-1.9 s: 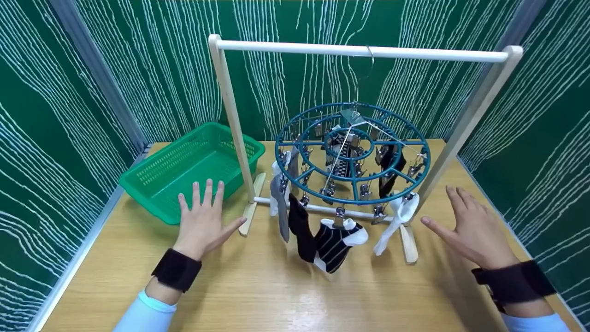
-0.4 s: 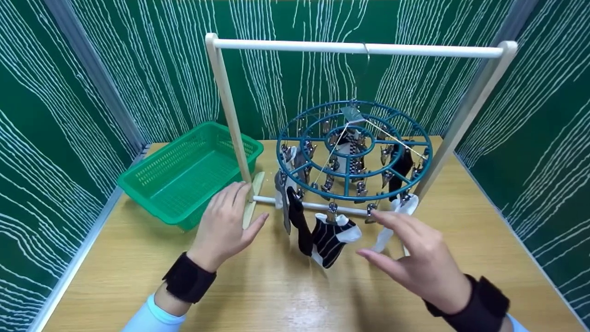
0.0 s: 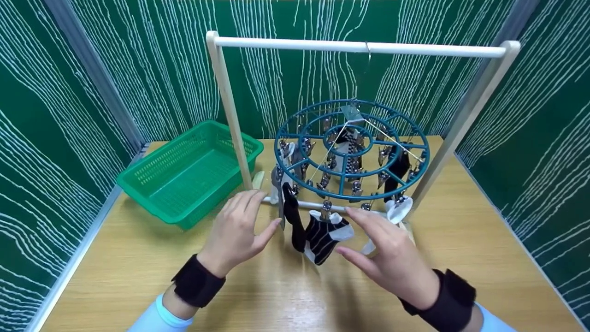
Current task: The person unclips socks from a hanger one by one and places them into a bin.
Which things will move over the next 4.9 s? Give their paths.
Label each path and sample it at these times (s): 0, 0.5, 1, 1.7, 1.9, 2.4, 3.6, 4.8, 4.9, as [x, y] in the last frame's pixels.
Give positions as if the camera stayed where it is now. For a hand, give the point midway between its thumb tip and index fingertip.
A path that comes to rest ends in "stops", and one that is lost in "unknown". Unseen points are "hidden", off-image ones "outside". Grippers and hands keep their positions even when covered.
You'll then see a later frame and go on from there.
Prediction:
black sock with white stripes: [324, 236] [324, 236] [324, 236] [322, 234] [325, 233] [324, 231] [320, 244] [297, 239] [293, 239]
left hand: [285, 205] [298, 210] [317, 222] [329, 224] [334, 227] [344, 229] [342, 242] [314, 240] [307, 240]
right hand: [352, 225] [341, 214] [335, 210] [339, 207] [339, 207] [335, 207] [337, 208] [342, 206] [343, 206]

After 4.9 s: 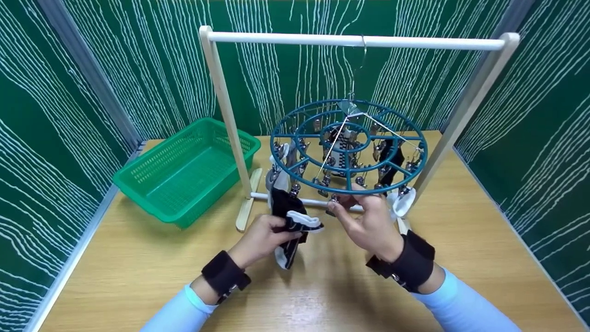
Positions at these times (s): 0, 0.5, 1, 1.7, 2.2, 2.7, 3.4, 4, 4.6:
black sock with white stripes: [291, 236] [268, 231] [232, 197] [190, 162] [190, 152] [193, 156] [205, 170] [205, 181] [195, 188]
left hand: [305, 237] [286, 227] [246, 194] [204, 158] [202, 147] [205, 151] [212, 171] [210, 187] [213, 159]

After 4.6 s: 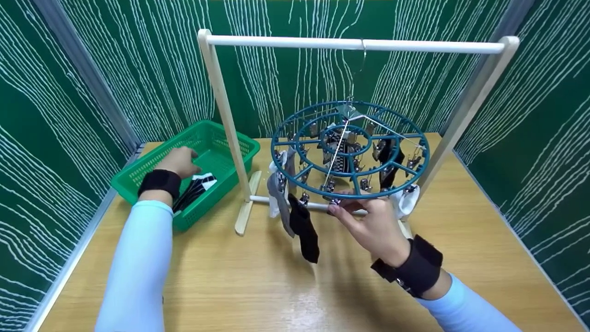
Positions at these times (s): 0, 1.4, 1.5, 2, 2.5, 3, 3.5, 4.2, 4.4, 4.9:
left hand: [212, 162] [237, 134] [245, 136] [301, 163] [330, 191] [326, 186] [321, 182] [317, 182] [313, 180] [302, 169]
right hand: [343, 201] [346, 200] [346, 200] [345, 200] [343, 199] [342, 202] [350, 217] [396, 182] [402, 182] [394, 189]

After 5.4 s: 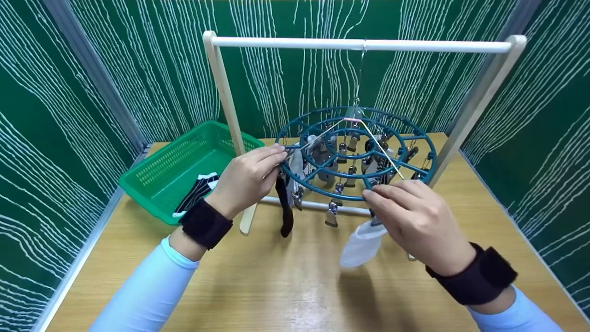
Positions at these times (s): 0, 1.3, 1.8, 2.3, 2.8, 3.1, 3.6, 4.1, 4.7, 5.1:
white sock: [362, 244] [362, 244] [362, 244] [362, 244] [362, 244] [362, 244] [362, 244] [317, 224] [316, 230] [314, 228]
left hand: [296, 158] [329, 182] [323, 177] [320, 177] [319, 178] [317, 188] [321, 213] [329, 225] [328, 219] [325, 219]
right hand: [378, 197] [361, 203] [351, 206] [342, 203] stops

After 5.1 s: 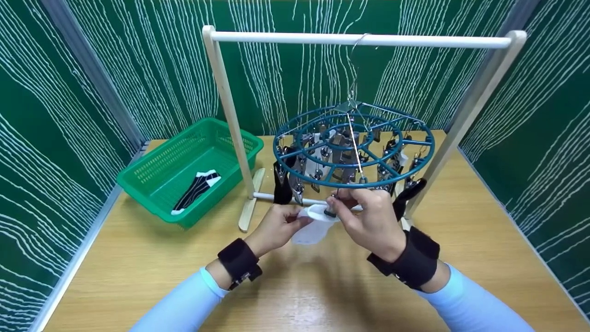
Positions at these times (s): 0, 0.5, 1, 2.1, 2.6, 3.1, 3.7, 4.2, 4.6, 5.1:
white sock: [313, 225] [298, 227] [275, 204] [215, 159] [213, 151] [206, 165] [199, 189] stops
left hand: [324, 216] [309, 209] [284, 189] [220, 142] [214, 137] [210, 150] [210, 178] [214, 179] [211, 155] [211, 129]

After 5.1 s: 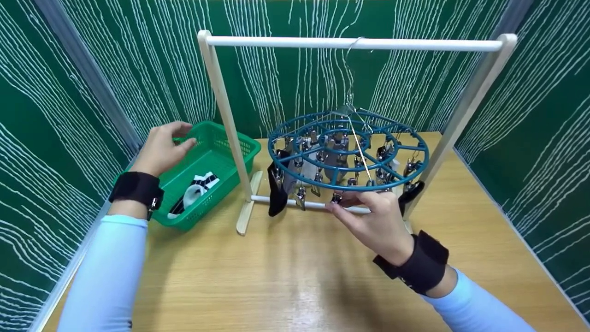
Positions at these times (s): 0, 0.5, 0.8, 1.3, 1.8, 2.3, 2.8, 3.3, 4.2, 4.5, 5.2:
left hand: [207, 132] [230, 126] [250, 131] [295, 159] [328, 181] [327, 178] [320, 175] [311, 171] [297, 159] [298, 156] [331, 181]
right hand: [345, 200] [345, 199] [345, 199] [346, 200] [345, 199] [341, 201] [348, 204] [399, 174] [399, 178] [392, 182] [362, 188]

